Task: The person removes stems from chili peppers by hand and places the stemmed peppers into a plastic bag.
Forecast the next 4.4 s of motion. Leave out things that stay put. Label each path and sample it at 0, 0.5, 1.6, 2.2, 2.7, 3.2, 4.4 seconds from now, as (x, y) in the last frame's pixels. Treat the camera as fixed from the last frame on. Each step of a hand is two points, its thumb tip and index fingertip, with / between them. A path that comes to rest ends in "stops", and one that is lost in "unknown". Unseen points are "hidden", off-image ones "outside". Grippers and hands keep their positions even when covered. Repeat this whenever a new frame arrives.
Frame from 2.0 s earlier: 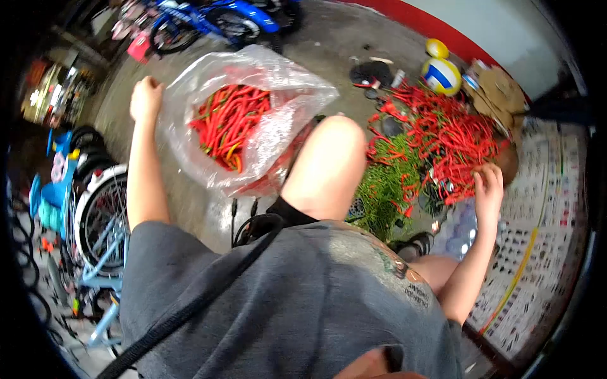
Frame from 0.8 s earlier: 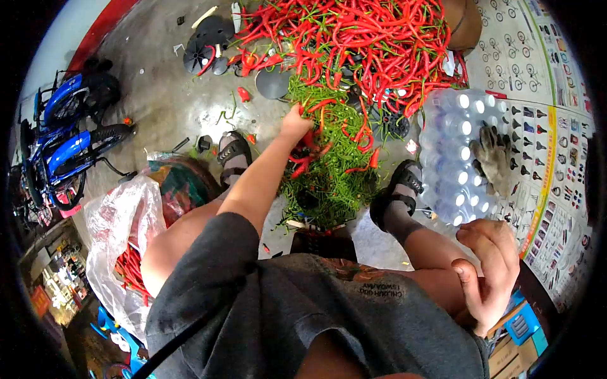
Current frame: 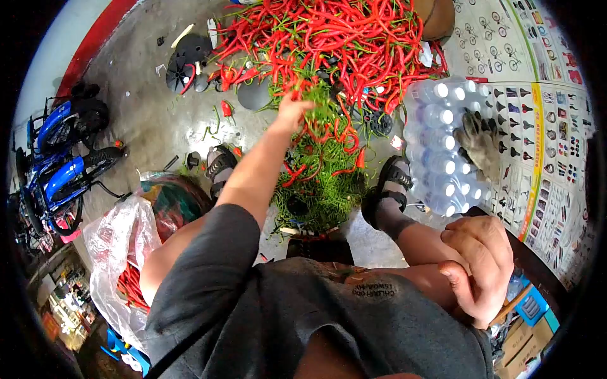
bunch of red chili peppers: (298, 97) (278, 94) (279, 92) (261, 93) (241, 93) (227, 84) (190, 122)
left hand: (315, 102)/(303, 90) (290, 98)/(286, 87) (273, 101)/(286, 95) (256, 101)/(253, 90) (245, 100)/(246, 89) (231, 91)/(240, 90) (201, 119)/(198, 120)
right hand: (436, 274)/(451, 239) (440, 276)/(457, 238) (302, 87)/(307, 91) (290, 102)/(285, 97) (264, 104)/(260, 100) (249, 109)/(254, 118) (279, 133)/(286, 128)

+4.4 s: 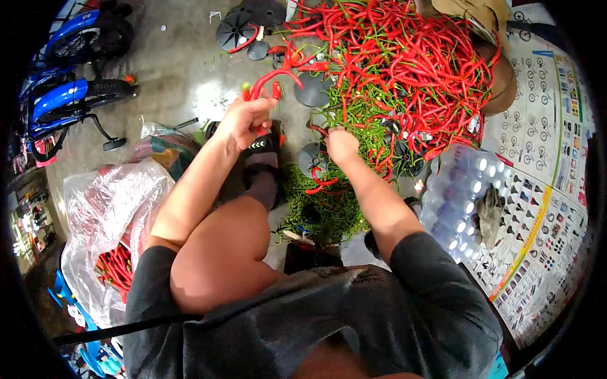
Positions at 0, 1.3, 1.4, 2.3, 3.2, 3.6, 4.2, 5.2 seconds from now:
bunch of red chili peppers: (257, 96) (242, 109) (229, 109) (249, 118) (241, 101) (260, 104) (280, 116) (281, 122)
left hand: (272, 99)/(267, 98) (256, 102)/(260, 101) (238, 98)/(239, 99) (263, 116)/(263, 120) (257, 93)/(262, 90) (282, 104)/(281, 96) (294, 103)/(301, 111) (297, 117)/(297, 117)
right hand: (325, 140)/(332, 136) (309, 125)/(307, 128) (294, 142)/(290, 136) (273, 125)/(275, 129) (284, 117)/(281, 110) (294, 121)/(298, 125) (305, 138)/(310, 135) (343, 119)/(343, 107)

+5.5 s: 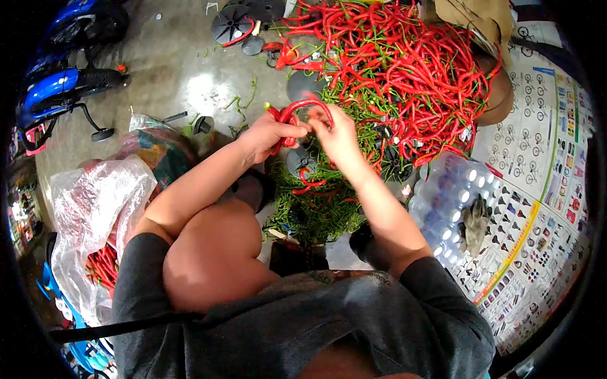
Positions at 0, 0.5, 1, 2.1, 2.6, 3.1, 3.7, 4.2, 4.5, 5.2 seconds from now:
bunch of red chili peppers: (285, 123) (285, 120) (276, 120) (276, 117) (270, 116) (277, 128) (295, 129) (289, 134) (304, 143) (310, 151)
left hand: (305, 131)/(301, 123) (300, 124)/(299, 118) (292, 116)/(294, 120) (294, 115)/(295, 115) (286, 113)/(286, 114) (293, 127)/(295, 125) (309, 130)/(311, 128) (301, 143)/(309, 137) (314, 154)/(316, 145) (309, 151)/(311, 135)
right hand: (315, 119)/(318, 108) (304, 139)/(305, 141) (300, 149)/(297, 145) (298, 159)/(304, 149) (309, 149)/(305, 146) (362, 140)/(367, 140) (320, 162)/(322, 157) (379, 127)/(380, 118) (364, 134)/(362, 125) (340, 127)/(336, 132)

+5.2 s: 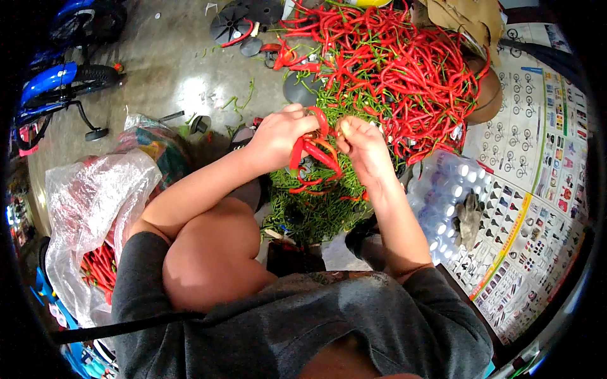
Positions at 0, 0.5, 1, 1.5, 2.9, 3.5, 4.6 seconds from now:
bunch of red chili peppers: (312, 146) (309, 153) (304, 155) (274, 107) (258, 107) (289, 127) (284, 131)
left hand: (311, 147)/(314, 131) (306, 141)/(310, 136) (298, 145)/(300, 140) (285, 99)/(289, 93) (270, 98)/(271, 93) (302, 123)/(301, 124) (302, 131)/(300, 126)
right hand: (342, 122)/(338, 128) (333, 127)/(334, 120) (368, 109)/(364, 109) (349, 128)/(349, 124) (338, 144)/(336, 141) (311, 141)/(317, 127) (328, 167)/(332, 160)

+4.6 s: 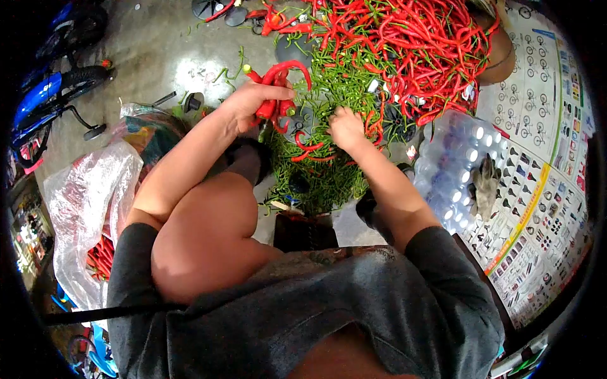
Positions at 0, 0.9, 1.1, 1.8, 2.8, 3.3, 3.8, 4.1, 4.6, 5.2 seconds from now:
bunch of red chili peppers: (272, 95) (264, 93) (268, 93) (276, 103) (262, 100) (265, 87) (246, 87) (246, 92) (274, 107) (286, 113)
curled red chili pepper: (302, 145) (302, 145) (302, 145) (302, 145) (302, 106) (296, 95) (276, 95) (277, 101) (292, 130) hidden
short red chili pepper: (301, 158) (301, 158) (301, 158) (301, 158) (301, 158) (301, 158) (301, 158) (302, 135) (296, 102) (313, 109)
left hand: (292, 93)/(289, 88) (278, 91)/(278, 85) (282, 91)/(282, 85) (287, 92)/(290, 94) (275, 92)/(280, 92) (275, 73)/(276, 73) (258, 73)/(264, 71) (257, 80)/(264, 78) (284, 103)/(287, 98) (296, 121)/(300, 100)
right hand: (331, 131)/(335, 123) (330, 97)/(330, 89) (329, 99)/(330, 87) (297, 104)/(306, 97) (315, 117)/(317, 112) (305, 109)/(310, 103) (310, 127)/(304, 120) (313, 139)/(313, 134) (302, 111)/(305, 107) (327, 90)/(324, 98)

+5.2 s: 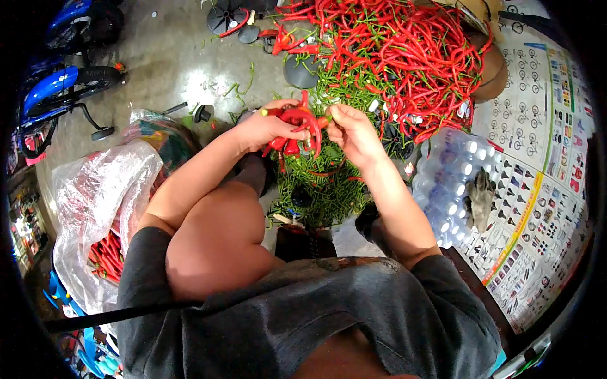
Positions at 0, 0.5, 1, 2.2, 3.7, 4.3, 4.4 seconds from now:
bunch of red chili peppers: (295, 127) (179, 108) (112, 298) hidden hidden hidden hidden
thin red chili pepper: (324, 173) hidden hidden (331, 170) (343, 121) (267, 94) (262, 95)
left hand: (304, 134)/(308, 116) (387, 350)/outside (116, 297)/(104, 276) (302, 125)/(303, 110) (350, 132)/(351, 134) (318, 134)/(323, 134) (312, 127)/(319, 125)
right hand: (333, 107)/(330, 115) (370, 148)/(369, 135) (356, 171)/(356, 160) (361, 158)/(358, 153) (358, 123)/(357, 125) (339, 159)/(339, 167) (327, 186)/(325, 188)

